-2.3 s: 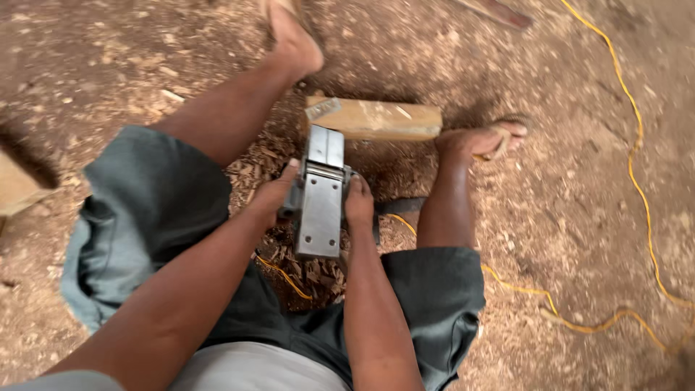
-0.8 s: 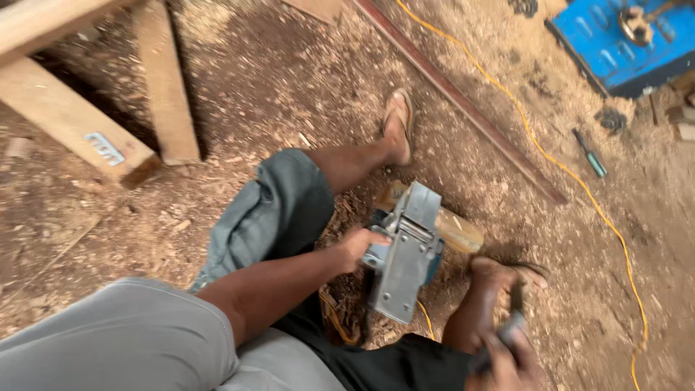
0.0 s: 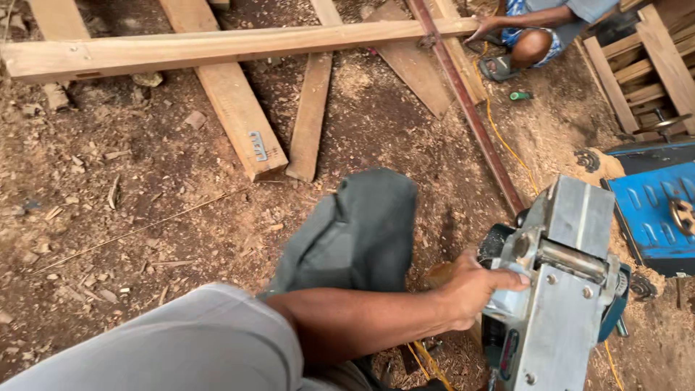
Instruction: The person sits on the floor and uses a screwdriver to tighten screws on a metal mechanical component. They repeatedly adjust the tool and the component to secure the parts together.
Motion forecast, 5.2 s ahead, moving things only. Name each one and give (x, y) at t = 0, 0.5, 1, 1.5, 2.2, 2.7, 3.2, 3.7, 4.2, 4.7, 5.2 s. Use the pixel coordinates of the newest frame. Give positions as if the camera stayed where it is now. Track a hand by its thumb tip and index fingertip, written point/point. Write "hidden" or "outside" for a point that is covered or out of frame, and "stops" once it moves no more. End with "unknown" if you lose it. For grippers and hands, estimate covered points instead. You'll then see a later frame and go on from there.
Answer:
electric hand planer: (559, 291) (540, 240) (503, 286) (535, 240) (489, 249) (460, 263) (441, 265) (489, 252) (489, 252) (489, 252) (463, 241)
metal try square: hidden hidden hidden (596, 229) (621, 240) (539, 271) (549, 285) (478, 254) (459, 217) (407, 211) (414, 260)
left hand: (524, 281)/(507, 257) (490, 242)/(462, 217) (440, 299)/(438, 292) (388, 216)/(391, 220) (384, 241)/(385, 246) (387, 254)/(386, 261) (379, 252)/(361, 256) (387, 215)/(374, 224) (447, 257)/(474, 218) (417, 208)/(410, 202) (418, 292)/(425, 270)
right hand: (566, 293)/(577, 285) (556, 229)/(565, 222) (592, 253)/(598, 248) (605, 234)/(609, 227) (628, 256)/(626, 239) (544, 279)/(544, 278) (555, 290)/(552, 295) (484, 269)/(486, 261) (456, 253)/(461, 246) (457, 271)/(441, 278) (427, 269)/(414, 266)

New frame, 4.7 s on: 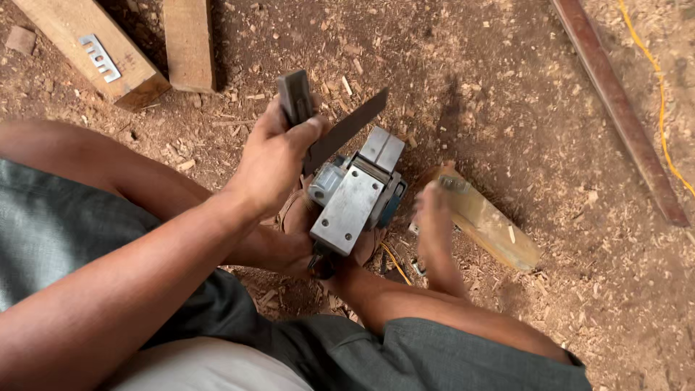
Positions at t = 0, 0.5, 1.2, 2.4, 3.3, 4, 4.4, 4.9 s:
electric hand planer: (356, 192) (355, 184) (337, 182) (357, 190) (357, 188) (356, 188) (356, 187) (356, 180)
metal try square: (317, 125) (327, 202) (339, 223) (334, 202) (334, 202) (334, 200) (338, 208) (353, 217)
left hand: (318, 121)/(317, 110) (327, 250)/(336, 218) (326, 268)/(353, 233) (324, 242)/(344, 207) (324, 240)/(344, 205) (325, 239)/(345, 205) (332, 245)/(348, 214) (346, 254)/(363, 226)
right hand: (435, 182)/(421, 190) (402, 181)/(390, 177) (400, 180)/(387, 178) (401, 181)/(392, 178) (400, 178)/(392, 179) (398, 179)/(388, 180) (398, 177)/(389, 181) (397, 174)/(387, 179)

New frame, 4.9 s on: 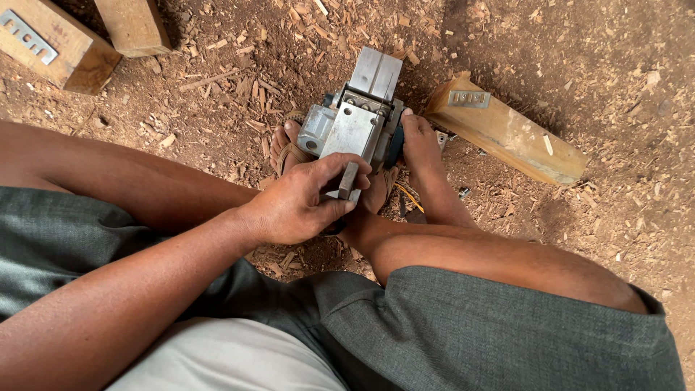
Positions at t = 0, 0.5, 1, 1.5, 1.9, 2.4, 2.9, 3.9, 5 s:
electric hand planer: (356, 122) (355, 121) (354, 121) (355, 122) (363, 123) (356, 125) (353, 124) (339, 103) (349, 163)
metal try square: (354, 163) (356, 161) (357, 162) (358, 161) (340, 131) (270, 69) (281, 59) hidden (269, 109)
left hand: (353, 206)/(368, 172) (353, 202)/(368, 166) (354, 203)/(369, 167) (353, 205)/(370, 167) (351, 169)/(355, 135) (334, 111)/(329, 81) (338, 120)/(335, 86) (334, 160)/(333, 138) (339, 161)/(338, 135)
right hand: (409, 110)/(399, 120) (408, 110)/(398, 119) (407, 118)/(396, 121) (407, 115)/(399, 120) (408, 115)/(398, 119) (425, 114)/(416, 114) (478, 187)/(476, 190) (416, 203)/(414, 204) (385, 69)/(384, 61)

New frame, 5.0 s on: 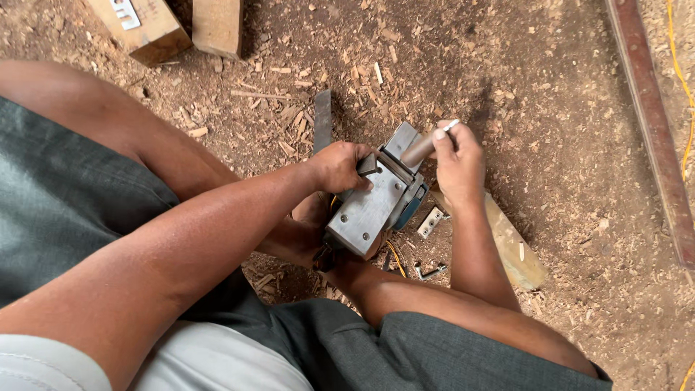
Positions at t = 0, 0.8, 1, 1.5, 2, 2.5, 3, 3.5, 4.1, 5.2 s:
electric hand planer: (377, 195) (378, 197) (379, 197) (378, 196) (379, 196) (385, 189) (381, 190) (384, 178) (379, 179) (378, 178)
metal try square: (324, 128) (326, 127) (327, 127) (325, 125) (327, 126) (328, 124) (372, 122) (383, 235) (375, 204) (378, 201)
T-handle socket wrench: (426, 146) (407, 146) (408, 146) (407, 145) (408, 146) (426, 223) hidden hidden hidden hidden
left hand: (369, 191)/(374, 168) (372, 191)/(378, 166) (372, 191)/(379, 165) (373, 191)/(378, 168) (372, 191)/(378, 167) (373, 187)/(379, 155) (386, 154)/(382, 138) (380, 284)/(397, 261) (377, 248)/(388, 233) (381, 245)/(391, 228)
right hand: (437, 132)/(436, 125) (414, 133)/(418, 125) (414, 133)/(418, 125) (416, 134)/(420, 124) (418, 134)/(421, 126) (441, 190)/(438, 193) (428, 188)/(428, 183) (429, 185)/(427, 180) (424, 185)/(423, 181) (424, 185)/(421, 181)

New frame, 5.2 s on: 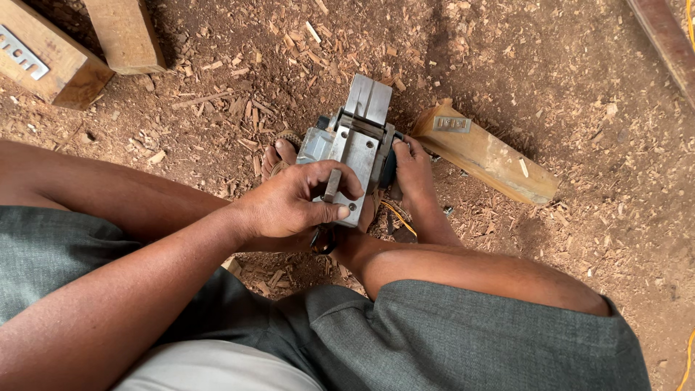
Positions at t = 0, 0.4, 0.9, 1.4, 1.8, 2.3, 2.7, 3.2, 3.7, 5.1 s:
metal try square: (336, 171) (335, 168) (337, 168) (348, 176) (362, 184) (363, 180) (363, 180) (363, 177) (245, 89) (273, 108)
left hand: (350, 215)/(359, 195) (349, 215)/(358, 195) (350, 215)/(358, 194) (360, 218)/(370, 200) (372, 227)/(383, 206) (372, 222)/(381, 202) (374, 223)/(384, 200) (374, 219)/(384, 197) (320, 140)/(318, 122) (320, 159)/(340, 121)
right hand: (399, 142)/(398, 138) (397, 140)/(397, 136) (398, 140)/(397, 138) (397, 137)/(394, 136) (396, 137)/(392, 136) (396, 139)/(393, 136) (395, 139)/(392, 136) (395, 139)/(392, 139) (398, 143)/(395, 140) (393, 110)/(404, 91)

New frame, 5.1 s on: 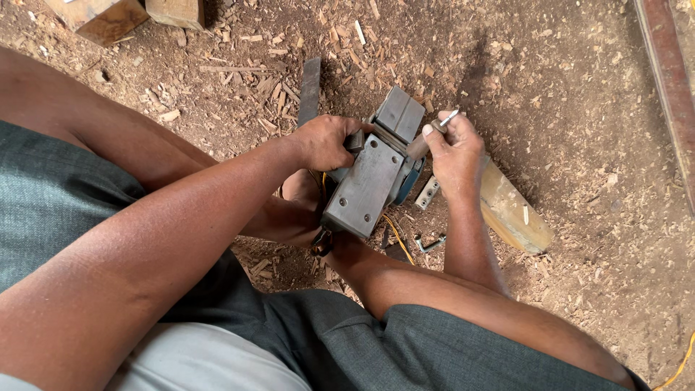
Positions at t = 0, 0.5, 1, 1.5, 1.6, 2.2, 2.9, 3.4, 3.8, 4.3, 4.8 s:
electric hand planer: (375, 166) (375, 166) (374, 166) (374, 169) (373, 168) (372, 168) (374, 170) (368, 164) (374, 150) (370, 145) (368, 145)
metal try square: (311, 100) (310, 100) (308, 100) (311, 97) (310, 99) (311, 98) (311, 97) (305, 63) (398, 218) (391, 204) (392, 193)
T-handle socket wrench: (429, 136) (428, 136) (429, 134) (404, 113) (401, 114) (407, 116) (445, 145) hidden hidden hidden hidden
left hand: (346, 162)/(373, 128) (347, 163)/(373, 128) (346, 163)/(373, 129) (348, 163)/(376, 132) (347, 163)/(376, 132) (348, 164)/(374, 131) (346, 163)/(373, 130) (361, 125)/(352, 115) (401, 271)/(404, 246) (395, 248)/(403, 231) (398, 234)/(401, 221)
right hand: (428, 130)/(442, 114) (428, 129)/(440, 116) (430, 127)/(442, 113) (403, 104)/(413, 88) (401, 105)/(410, 90) (409, 108)/(418, 94) (451, 133)/(455, 122) (417, 163)/(410, 158) (418, 157)/(411, 157) stops

